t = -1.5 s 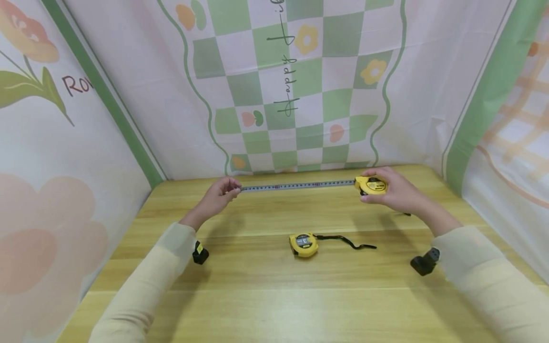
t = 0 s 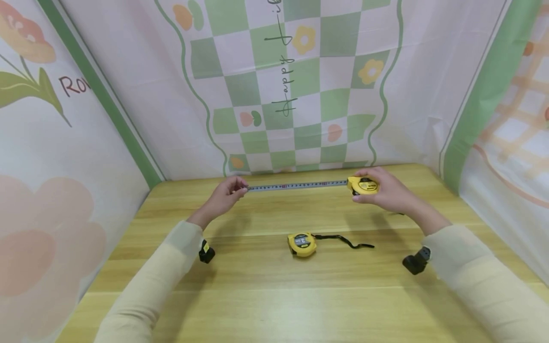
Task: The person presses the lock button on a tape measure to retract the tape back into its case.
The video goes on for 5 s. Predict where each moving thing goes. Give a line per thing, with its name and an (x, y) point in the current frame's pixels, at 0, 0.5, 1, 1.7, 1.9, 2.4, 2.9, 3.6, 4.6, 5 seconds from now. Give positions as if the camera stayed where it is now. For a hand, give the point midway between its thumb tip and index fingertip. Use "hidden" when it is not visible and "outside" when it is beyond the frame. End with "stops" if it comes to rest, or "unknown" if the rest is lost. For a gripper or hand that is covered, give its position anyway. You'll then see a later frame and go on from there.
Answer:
yellow tape measure: (364, 186) (362, 187) (357, 188) (354, 189) (353, 188) (350, 189) (349, 189) (346, 189) (341, 190) (339, 190)
left hand: (259, 189) (260, 189) (263, 190) (266, 190) (266, 191) (267, 191) (269, 191) (272, 191) (277, 191) (279, 191)
right hand: (364, 188) (362, 189) (357, 189) (355, 189) (353, 190) (351, 190) (349, 190) (347, 190) (342, 191) (340, 191)

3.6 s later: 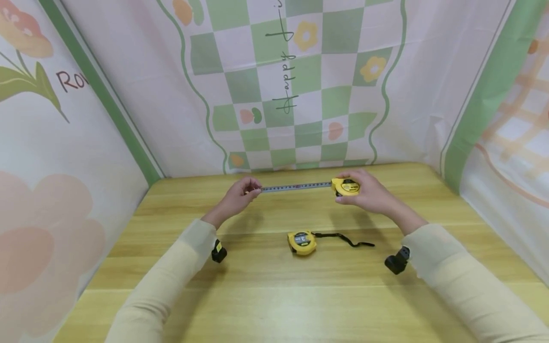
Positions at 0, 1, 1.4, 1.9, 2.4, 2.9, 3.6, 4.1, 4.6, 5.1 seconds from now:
yellow tape measure: (347, 188) (342, 189) (339, 189) (336, 189) (334, 189) (332, 189) (329, 190) (326, 190) stops
left hand: (272, 189) (277, 189) (280, 189) (282, 189) (285, 189) (285, 189) (289, 189) (290, 189) (293, 189) (296, 189)
right hand: (348, 188) (343, 189) (341, 189) (337, 190) (336, 190) (334, 190) (331, 191) (328, 191) stops

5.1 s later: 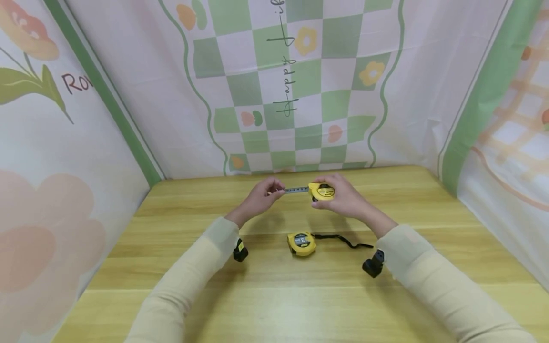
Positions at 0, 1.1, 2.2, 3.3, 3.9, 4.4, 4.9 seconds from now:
yellow tape measure: (323, 192) (316, 192) (312, 193) stops
left hand: (296, 190) (300, 190) (304, 190) (308, 192) stops
right hand: (324, 193) (318, 194) (314, 195) stops

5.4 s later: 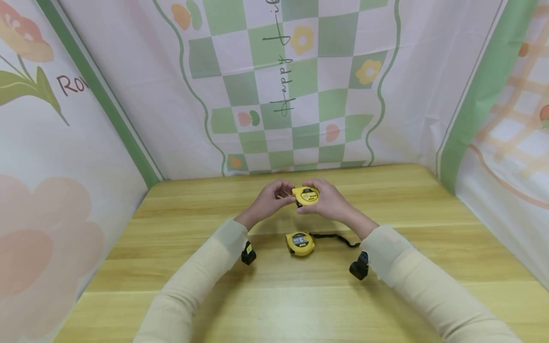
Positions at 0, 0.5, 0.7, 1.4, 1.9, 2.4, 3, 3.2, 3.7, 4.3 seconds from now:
yellow tape measure: (306, 196) (305, 198) (304, 199) (302, 204) (301, 208) (300, 210) stops
left hand: (306, 194) (306, 197) (305, 198) (303, 203) (302, 205) (301, 208) stops
right hand: (311, 197) (310, 199) (309, 200) (310, 206) (308, 208) (307, 211) stops

